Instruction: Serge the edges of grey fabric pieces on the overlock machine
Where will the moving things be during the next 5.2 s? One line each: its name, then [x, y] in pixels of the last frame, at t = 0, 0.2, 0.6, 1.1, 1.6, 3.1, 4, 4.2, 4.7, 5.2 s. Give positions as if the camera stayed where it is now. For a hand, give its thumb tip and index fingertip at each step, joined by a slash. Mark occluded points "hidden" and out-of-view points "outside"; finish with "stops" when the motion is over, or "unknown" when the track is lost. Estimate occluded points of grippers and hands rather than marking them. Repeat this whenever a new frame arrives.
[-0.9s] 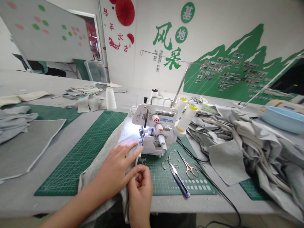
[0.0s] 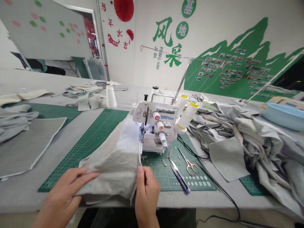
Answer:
grey fabric piece: [114, 166] [112, 159] [105, 159] [105, 157] [105, 156] [108, 155] [108, 154] [109, 153] [110, 150] [113, 145]
right hand: [139, 169]/[135, 181] [131, 169]/[125, 188] [132, 176]/[129, 187] [132, 179]/[128, 187] [132, 179]/[129, 186] [131, 177]/[126, 177] [133, 176]/[125, 185] [133, 175]/[125, 186] [133, 173]/[128, 184] [135, 167]/[130, 176]

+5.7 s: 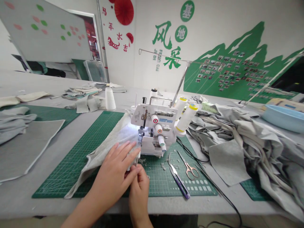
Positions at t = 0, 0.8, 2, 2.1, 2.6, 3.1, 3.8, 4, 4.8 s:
grey fabric piece: [112, 145] [115, 143] [118, 139] [118, 138] [118, 137] stops
left hand: [135, 164]/[142, 148] [128, 172]/[137, 160] [129, 162]/[138, 151] [129, 161]/[138, 151] [128, 160]/[139, 150] [128, 158]/[138, 148] [130, 157]/[139, 143] [130, 157]/[139, 143] [130, 157]/[139, 141]
right hand: [133, 166]/[128, 175] [136, 162]/[130, 172] [141, 162]/[137, 151] [141, 163]/[137, 151] [137, 162]/[135, 157] [139, 161]/[139, 167] stops

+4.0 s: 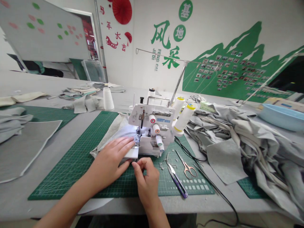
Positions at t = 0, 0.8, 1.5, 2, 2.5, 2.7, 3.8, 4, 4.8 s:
grey fabric piece: [115, 134] [115, 136] [115, 136] [114, 136] [113, 134] [110, 138] [109, 152] [110, 152] [103, 173]
left hand: [127, 157]/[136, 143] [127, 158]/[136, 141] [123, 156]/[136, 141] [124, 156]/[136, 140] [120, 156]/[136, 146] [125, 144]/[132, 140] [143, 103]/[145, 108] [143, 103]/[144, 110] [130, 148]/[137, 146]
right hand: [136, 162]/[136, 168] [135, 162]/[135, 168] [131, 164]/[127, 173] [130, 165]/[126, 173] [108, 178]/[102, 163] [99, 183]/[100, 157] [100, 188]/[104, 157] [100, 188]/[105, 158] [117, 182]/[114, 170]

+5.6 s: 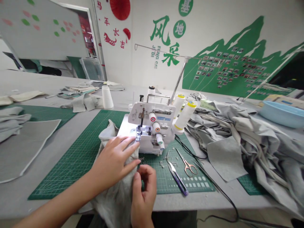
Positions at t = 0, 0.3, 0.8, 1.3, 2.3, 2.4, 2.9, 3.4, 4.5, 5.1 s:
grey fabric piece: [114, 184] [113, 184] [111, 170] [110, 174] [113, 183] [114, 184] [112, 182] [113, 181] [110, 163] [110, 160]
left hand: [136, 159]/[139, 145] [132, 158]/[137, 145] [125, 112]/[125, 103] [132, 107]/[141, 107] [126, 161]/[137, 149] [126, 162]/[137, 150] [124, 160]/[136, 150] [124, 159]/[136, 149] [130, 173]/[138, 154] [132, 174]/[137, 153]
right hand: [139, 173]/[138, 168] [133, 165]/[134, 147] [131, 164]/[132, 149] [131, 163]/[132, 149] [133, 162]/[134, 166] [133, 163]/[135, 169] [124, 171]/[125, 179] [124, 172]/[125, 181] [126, 173]/[126, 182] [127, 173]/[126, 182]

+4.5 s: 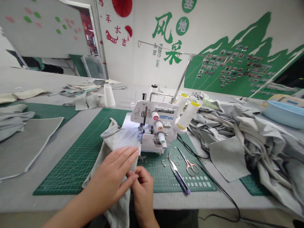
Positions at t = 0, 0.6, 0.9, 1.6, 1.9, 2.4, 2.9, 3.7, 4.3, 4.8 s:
grey fabric piece: [113, 161] [113, 158] [113, 156] [113, 152] [113, 151] [114, 148] [117, 147] [118, 144] [119, 141] [120, 139]
left hand: [133, 172]/[141, 152] [135, 173]/[140, 151] [135, 184]/[139, 158] [136, 173]/[140, 150] [138, 170]/[140, 147] [139, 164]/[140, 144] [132, 181]/[135, 155] [134, 169]/[137, 149] [136, 162]/[137, 144] [135, 156]/[138, 141]
right hand: [129, 172]/[129, 180] [130, 172]/[129, 180] [129, 171]/[129, 182] [128, 174]/[127, 179] [127, 174]/[129, 181] [129, 175]/[132, 183] [126, 177]/[128, 183] [126, 177]/[131, 186] [129, 173]/[131, 184] [131, 173]/[132, 177]

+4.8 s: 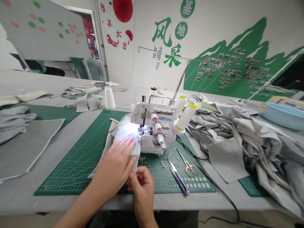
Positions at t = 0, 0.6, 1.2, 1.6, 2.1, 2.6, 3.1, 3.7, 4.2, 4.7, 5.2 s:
grey fabric piece: [120, 139] [122, 142] [122, 138] [122, 137] [122, 134] [124, 132] [123, 130] [123, 128] [123, 127] [122, 124] [120, 122]
purple-handled thread snips: [178, 177] [178, 177] [178, 177] [178, 177] [178, 177] [176, 176] [177, 176] [177, 178] [180, 179] [187, 178] [176, 181]
left hand: [134, 157]/[137, 142] [125, 173]/[133, 161] [125, 166]/[132, 165] [124, 164]/[135, 158] [126, 162]/[136, 154] [128, 161]/[137, 150] [129, 159]/[138, 147] [130, 159]/[137, 145] [133, 160]/[137, 143] [136, 153]/[137, 137] [136, 148]/[136, 135]
right hand: [130, 172]/[131, 177] [132, 170]/[131, 176] [133, 164]/[131, 171] [134, 160]/[133, 167] [157, 172]/[155, 172] [172, 176]/[176, 171] [174, 177]/[177, 174] [175, 177]/[177, 176] [177, 178]/[178, 176] [182, 183]/[186, 177] [173, 185]/[170, 177]

